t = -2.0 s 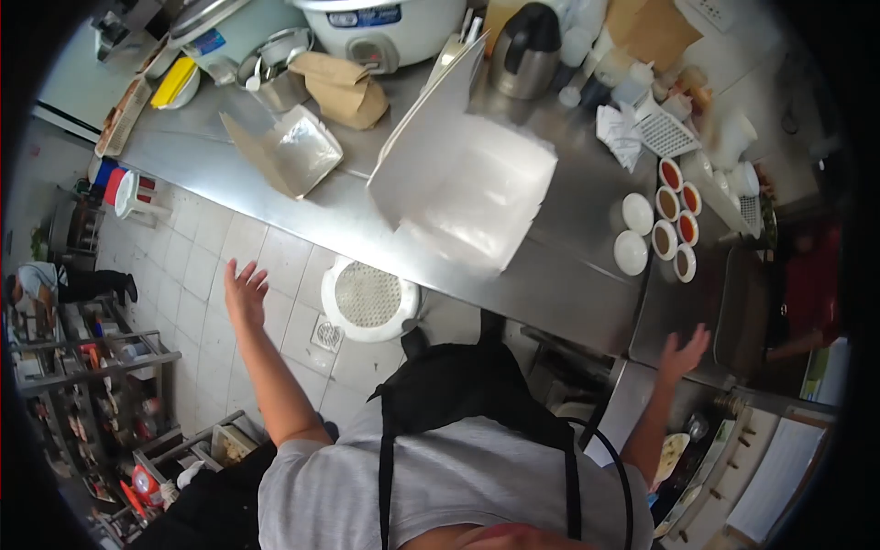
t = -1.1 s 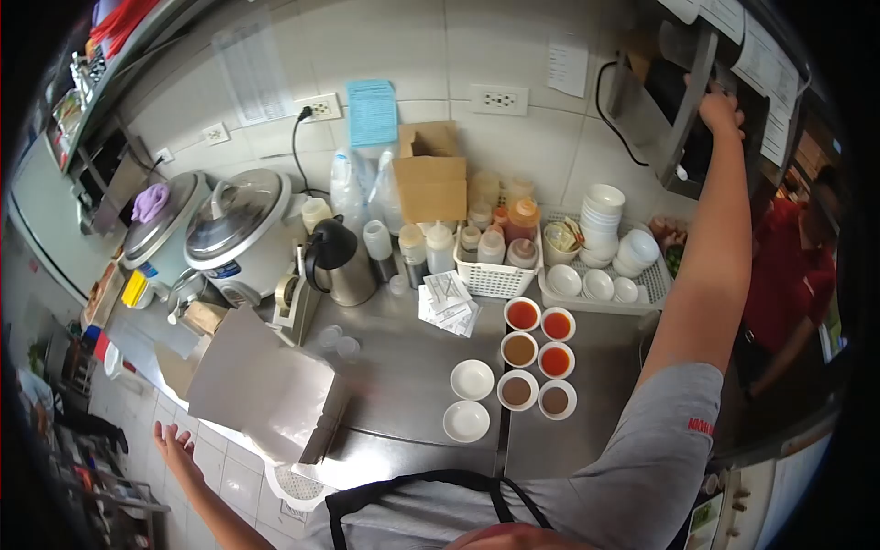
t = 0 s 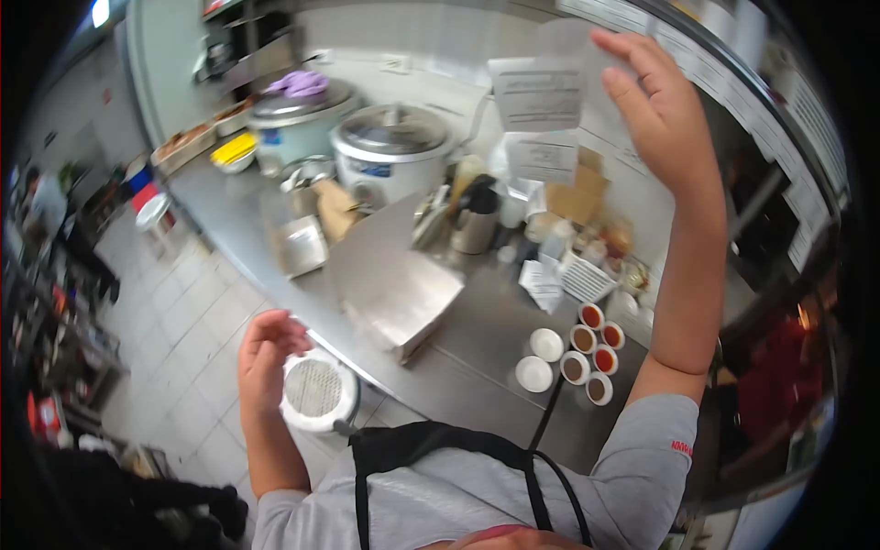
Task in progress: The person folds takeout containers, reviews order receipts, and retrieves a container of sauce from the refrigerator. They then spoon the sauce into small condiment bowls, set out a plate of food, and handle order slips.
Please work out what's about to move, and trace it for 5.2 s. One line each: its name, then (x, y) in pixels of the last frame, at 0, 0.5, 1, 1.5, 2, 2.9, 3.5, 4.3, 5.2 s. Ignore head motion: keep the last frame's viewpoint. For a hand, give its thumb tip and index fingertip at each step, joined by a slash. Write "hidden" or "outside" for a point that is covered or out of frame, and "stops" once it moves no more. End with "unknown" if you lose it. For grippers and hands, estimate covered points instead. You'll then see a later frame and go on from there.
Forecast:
printed order receipt strip: (539, 110) (174, 283) (227, 354) (256, 369) (266, 357) (385, 279) (428, 195) (391, 166) (367, 161)
white order slip: hidden hidden hidden hidden hidden (437, 226) (513, 84) (608, 13) (608, 13)
left hand: (270, 341)/(285, 314) (210, 322)/(266, 313) (207, 328)/(216, 317) (273, 384)/(271, 374) (260, 348)/(272, 339) (400, 281)/(411, 291) (424, 201)/(425, 204) (375, 162)/(381, 160) (337, 149)/(361, 139)
right hand: (615, 74)/(601, 39) (301, 349)/(284, 298) (333, 435)/(330, 401) (262, 366)/(266, 364) (291, 341)/(292, 338) (441, 242)/(444, 232) (532, 87)/(532, 89) (610, 32)/(635, 21) (419, 198)/(415, 192)

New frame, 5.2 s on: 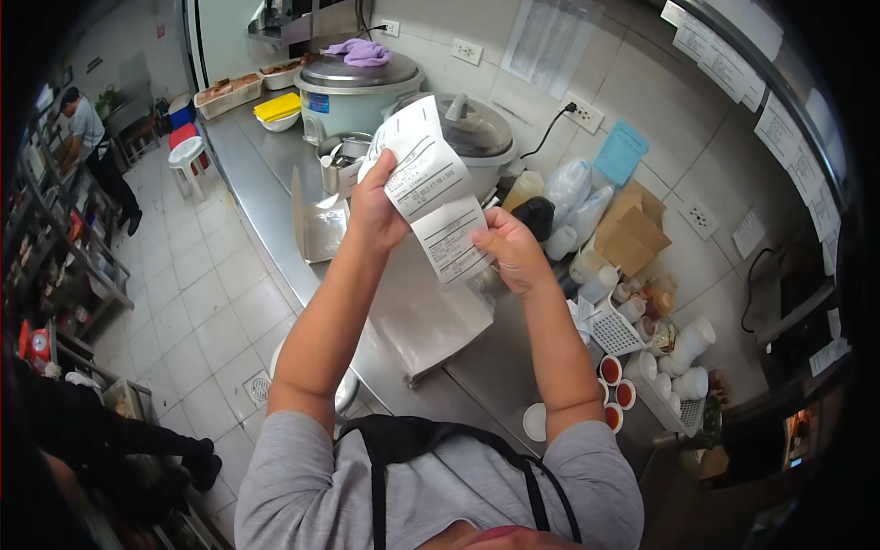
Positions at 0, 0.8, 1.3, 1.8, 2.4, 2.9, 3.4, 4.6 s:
printed order receipt strip: (422, 176) (373, 172) (324, 190) (271, 236) (294, 298) (410, 384) (423, 392) (273, 397)
white order slip: hidden (448, 227) (604, 105) (707, 48) (705, 52) (705, 52) hidden hidden
left hand: (386, 149)/(419, 142) (343, 163)/(360, 150) (298, 187)/(314, 170) (244, 234)/(262, 218) (277, 300)/(286, 286) (402, 393)/(403, 381) (421, 406)/(424, 391) (300, 420)/(303, 411)
right hand: (475, 232)/(470, 222) (484, 229)/(470, 191) (634, 136)/(622, 111) (720, 71)/(720, 55) (580, 183)/(585, 163) (443, 356)/(433, 354) (450, 385)/(444, 384) (283, 420)/(270, 376)

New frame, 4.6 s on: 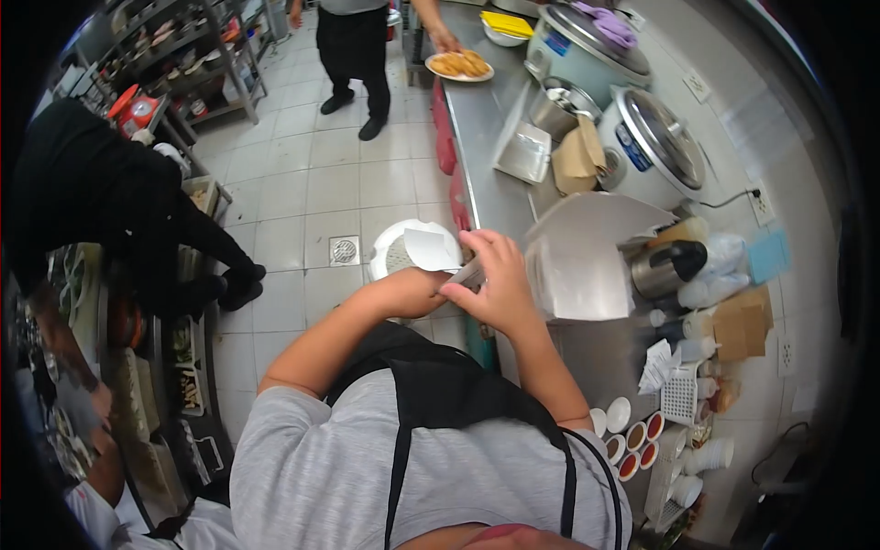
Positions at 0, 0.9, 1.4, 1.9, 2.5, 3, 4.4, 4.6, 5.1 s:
printed order receipt strip: (443, 258) (220, 167) (241, 90) (216, 63) (185, 40) (145, 36) (139, 48) (127, 44) (105, 47)
left hand: (449, 296)/(451, 289) (215, 187)/(228, 187) (229, 100)/(241, 100) (210, 67)/(219, 67) (182, 54)/(190, 53) (145, 49)/(149, 49) unknown
right hand: (451, 286)/(469, 236) (228, 141)/(231, 141) (250, 73)/(252, 74) (220, 54)/(221, 55) (189, 33)/(189, 32) (149, 30)/(148, 31) (144, 41)/(143, 41) (132, 37)/(131, 37) (109, 37)/(108, 39)

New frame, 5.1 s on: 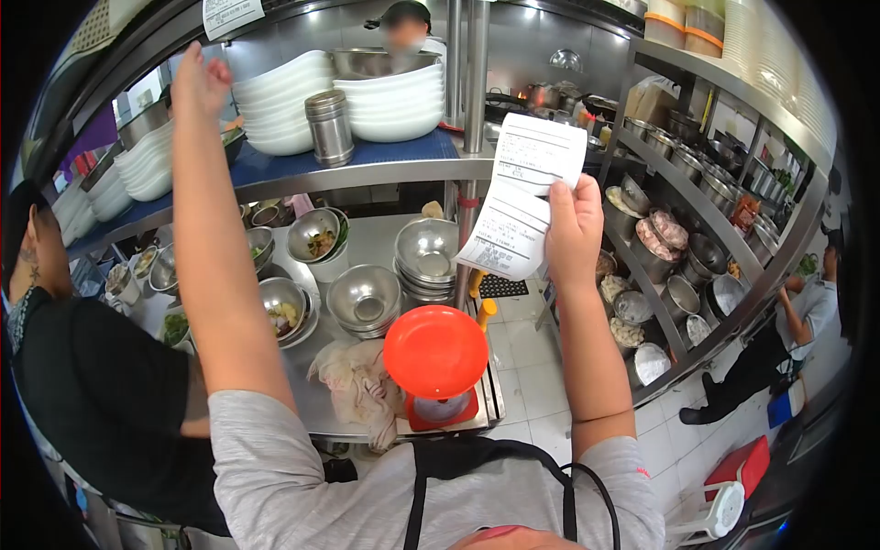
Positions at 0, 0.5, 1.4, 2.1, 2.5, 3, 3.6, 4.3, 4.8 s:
printed order receipt strip: (523, 195) (621, 118) (616, 253) (718, 422) (757, 401) (786, 333) (790, 184) (780, 148) hidden
white order slip: hidden (486, 180) (230, 9) hidden hidden hidden hidden hidden hidden
left hand: (197, 43)/(212, 48) (457, 190)/(456, 189) outside/(268, 4) (725, 393)/(717, 391) (757, 384)/(755, 383) (798, 283)/(796, 251) (781, 264)/(767, 243) (778, 266)/(767, 251) unknown
right hand: (560, 181)/(557, 177) (629, 155)/(625, 170) (626, 281)/(621, 285) (717, 434)/(712, 433) (754, 417)/(753, 409) (787, 351)/(789, 344) (792, 197)/(793, 188) (774, 160)/(773, 151) unknown

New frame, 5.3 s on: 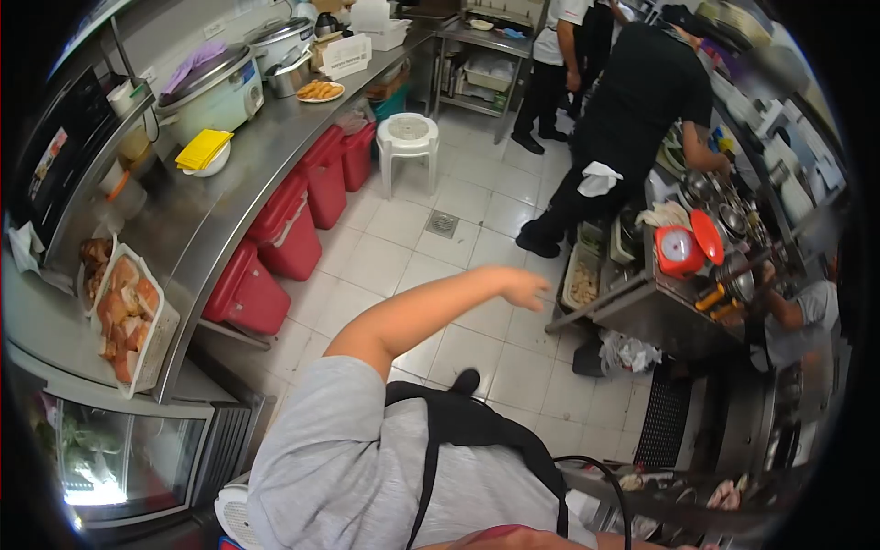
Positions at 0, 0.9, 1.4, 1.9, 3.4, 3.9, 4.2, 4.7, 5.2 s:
small white takeout box: (346, 56) (346, 56) (347, 56) (349, 48) outside hidden hidden hidden hidden
left hand: (537, 310)/(545, 290) (364, 252)/(357, 256) (334, 53)/(318, 61) (348, 67)/(344, 60) outside unknown

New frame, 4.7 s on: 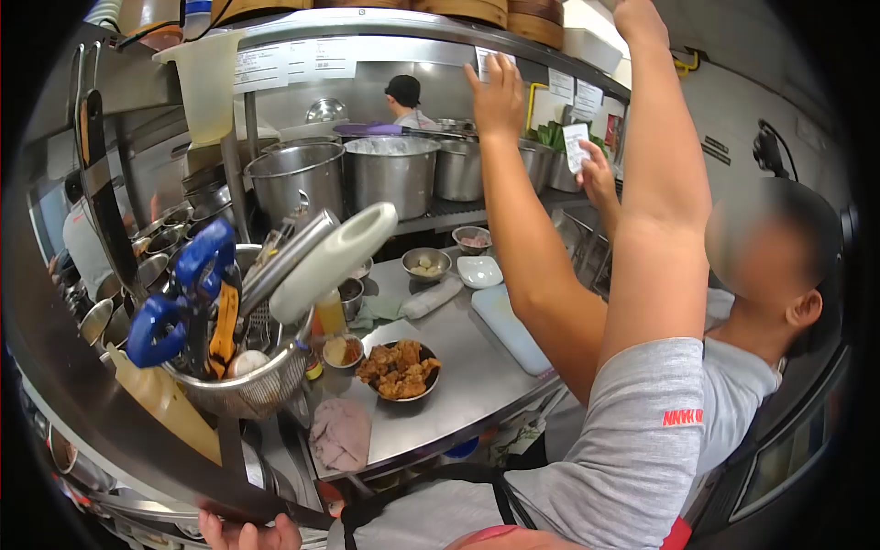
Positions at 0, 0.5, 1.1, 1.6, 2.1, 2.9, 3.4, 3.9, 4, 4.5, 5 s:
small white takeout box: hidden (591, 5) (593, 2) outside hidden hidden hidden hidden hidden hidden hidden
left hand: (275, 512)/(243, 523) (269, 495)/(241, 503) (274, 483)/(239, 489) (264, 491)/(232, 504) outside unknown
right hand: outside (604, 8)/(601, 2) (599, 22)/(600, 11) (553, 12)/outside (329, 470)/(321, 465) unknown

